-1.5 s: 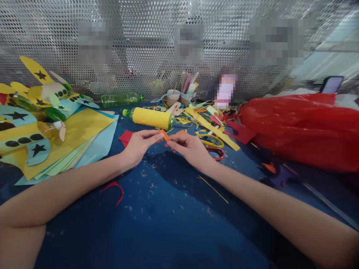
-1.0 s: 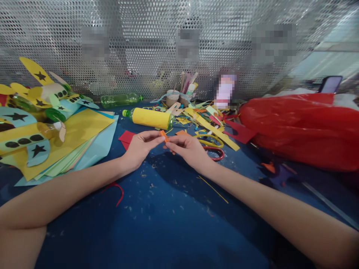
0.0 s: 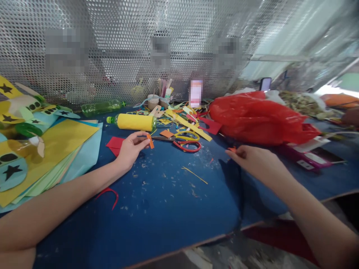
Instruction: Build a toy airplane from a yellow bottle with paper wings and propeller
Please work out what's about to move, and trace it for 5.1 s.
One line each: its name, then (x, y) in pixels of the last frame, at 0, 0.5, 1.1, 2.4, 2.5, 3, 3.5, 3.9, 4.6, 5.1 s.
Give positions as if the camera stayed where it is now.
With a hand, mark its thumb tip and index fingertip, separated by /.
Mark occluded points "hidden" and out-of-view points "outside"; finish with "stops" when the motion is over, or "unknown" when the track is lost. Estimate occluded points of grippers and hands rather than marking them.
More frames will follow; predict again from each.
blue hot glue gun: (240, 152) (244, 152) (249, 125) (167, 141) (167, 141) (167, 141) (167, 142) (166, 143) (168, 142) (167, 145)
left hand: (153, 140)/(148, 135) (153, 140)/(148, 135) (152, 140)/(147, 135) (147, 140)/(144, 134) (147, 140)/(144, 134) (146, 141)/(145, 135) (146, 139)/(144, 135) (145, 138)/(142, 133) (148, 140)/(145, 135) (146, 137)/(142, 134)
right hand: (227, 152)/(237, 158) (235, 155)/(251, 171) (235, 137)/(231, 132) (160, 146)/(168, 157) (160, 146)/(171, 159) (159, 148)/(171, 160) (160, 149)/(170, 157) (159, 151)/(168, 158) (160, 150)/(169, 157) (160, 153)/(165, 157)

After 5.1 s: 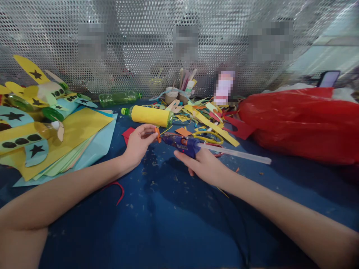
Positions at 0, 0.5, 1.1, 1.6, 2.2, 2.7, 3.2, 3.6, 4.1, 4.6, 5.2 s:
narrow rolled orange paper strip: (158, 134) (160, 136) (157, 134) (158, 134) (160, 136) (160, 136) (164, 137) (167, 140) (167, 139) stops
blue hot glue gun: (185, 145) (187, 143) (185, 145) (228, 140) (258, 150) (271, 156) stops
left hand: (159, 133)/(155, 128) (162, 135)/(158, 130) (159, 133)/(154, 127) (160, 133)/(156, 128) (161, 134)/(157, 129) (161, 134)/(158, 129) (164, 136)/(161, 130) (168, 140)/(166, 135) (168, 141)/(164, 132) (167, 138)/(164, 131) (167, 140)/(166, 138)
right hand: (174, 152)/(179, 158) (175, 150)/(181, 156) (174, 155)/(180, 160) (212, 142)/(213, 150) (261, 145)/(258, 154) (222, 138)/(224, 151) (163, 147)/(164, 145) (165, 149)/(168, 149) (167, 146)/(168, 148) (174, 137)/(172, 136) (172, 140)/(171, 137)

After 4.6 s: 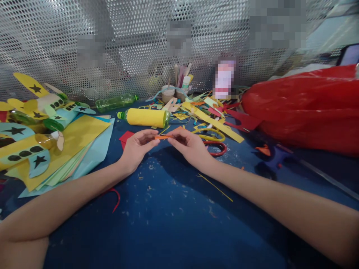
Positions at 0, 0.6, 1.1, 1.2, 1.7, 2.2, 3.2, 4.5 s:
yellow-handled scissors: (208, 134) (208, 134) (208, 134) (208, 134) (208, 134) (208, 134) (208, 134) (202, 140)
left hand: (160, 141)/(157, 133) (160, 142)/(160, 140) (161, 143)/(161, 140) (161, 142)/(161, 139) (163, 144)/(161, 143) (158, 140)/(157, 138) (158, 139)/(157, 138) (153, 135)/(152, 134)
right hand: (168, 139)/(167, 137) (165, 142)/(165, 139) (167, 141)/(167, 141) (166, 141)/(167, 141) (165, 144)/(165, 143) (170, 134)/(169, 135) (166, 143)/(165, 140) (196, 147)/(195, 134)

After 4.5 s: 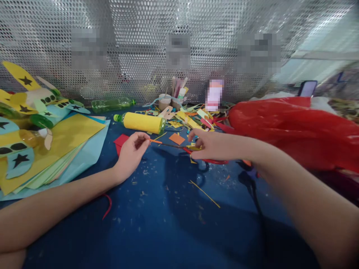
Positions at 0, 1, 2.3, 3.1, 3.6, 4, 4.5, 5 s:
small orange paper square: (177, 139) (176, 138) (160, 155) stops
red-handled scissors: (210, 159) (206, 137) stops
yellow-handled scissors: (195, 148) (214, 135) stops
left hand: (150, 140)/(149, 139) (154, 146)/(154, 146) (158, 158)/(160, 162) (157, 157)/(160, 160) (156, 159)/(158, 160) (158, 158)/(158, 160) (158, 157)/(159, 160) (159, 158)/(161, 160)
right hand: (190, 155)/(189, 142) (178, 139)/(179, 137) (166, 157)/(164, 158) (165, 156)/(164, 156) (166, 159)/(165, 160) (166, 158)/(166, 160) stops

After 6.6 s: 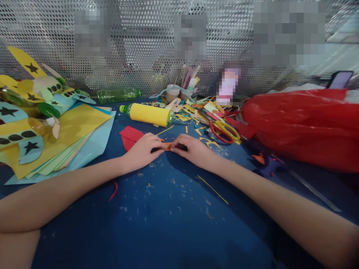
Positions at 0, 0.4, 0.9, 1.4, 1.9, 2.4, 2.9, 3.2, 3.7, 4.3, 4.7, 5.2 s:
small orange paper square: (168, 146) (168, 146) (168, 146) (167, 146) (167, 146) (167, 145) (167, 145) (167, 144) (168, 144) (168, 144) (172, 144) (176, 151)
left hand: (165, 150)/(166, 151) (165, 150)/(166, 152) (165, 149)/(166, 150) (164, 149)/(164, 150) (163, 147)/(166, 147) (162, 148)/(165, 148) (163, 146)/(165, 147) (162, 146)/(165, 146) (162, 147)/(167, 146) (165, 146)/(165, 146) (167, 143)/(167, 144) (159, 154)/(169, 154)
right hand: (173, 148)/(172, 150) (173, 149)/(173, 150) (173, 148)/(172, 150) (173, 148)/(171, 150) (174, 148)/(171, 149) (174, 147)/(170, 148) (174, 147)/(169, 148) (173, 147)/(167, 147) (173, 147)/(166, 146) (174, 145)/(167, 144) (176, 136)/(176, 141) (170, 146)/(172, 151)

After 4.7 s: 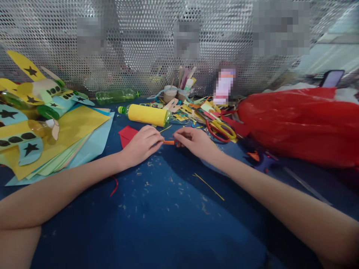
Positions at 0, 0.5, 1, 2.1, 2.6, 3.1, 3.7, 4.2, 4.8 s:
small orange paper square: (169, 143) (173, 149) (167, 135) (164, 137) (162, 140) (162, 143) (161, 142) (153, 134) (155, 135)
blue hot glue gun: (266, 161) (266, 161) (266, 161) (266, 161) (266, 161) (268, 160) (261, 127) (188, 121) (182, 141)
left hand: (164, 143)/(164, 143) (157, 153)/(166, 153) (166, 138)/(163, 135) (165, 138)/(164, 135) (163, 137)/(162, 136) (164, 140)/(163, 139) (163, 139)/(162, 138) (155, 131)/(155, 131) (156, 133)/(157, 131)
right hand: (173, 136)/(174, 140) (167, 145)/(169, 150) (169, 138)/(169, 141) (166, 144)/(165, 143) (187, 147)/(187, 148) (251, 159)/(276, 182) (244, 141)/(239, 135) (176, 134)/(177, 134) (171, 147)/(176, 158)

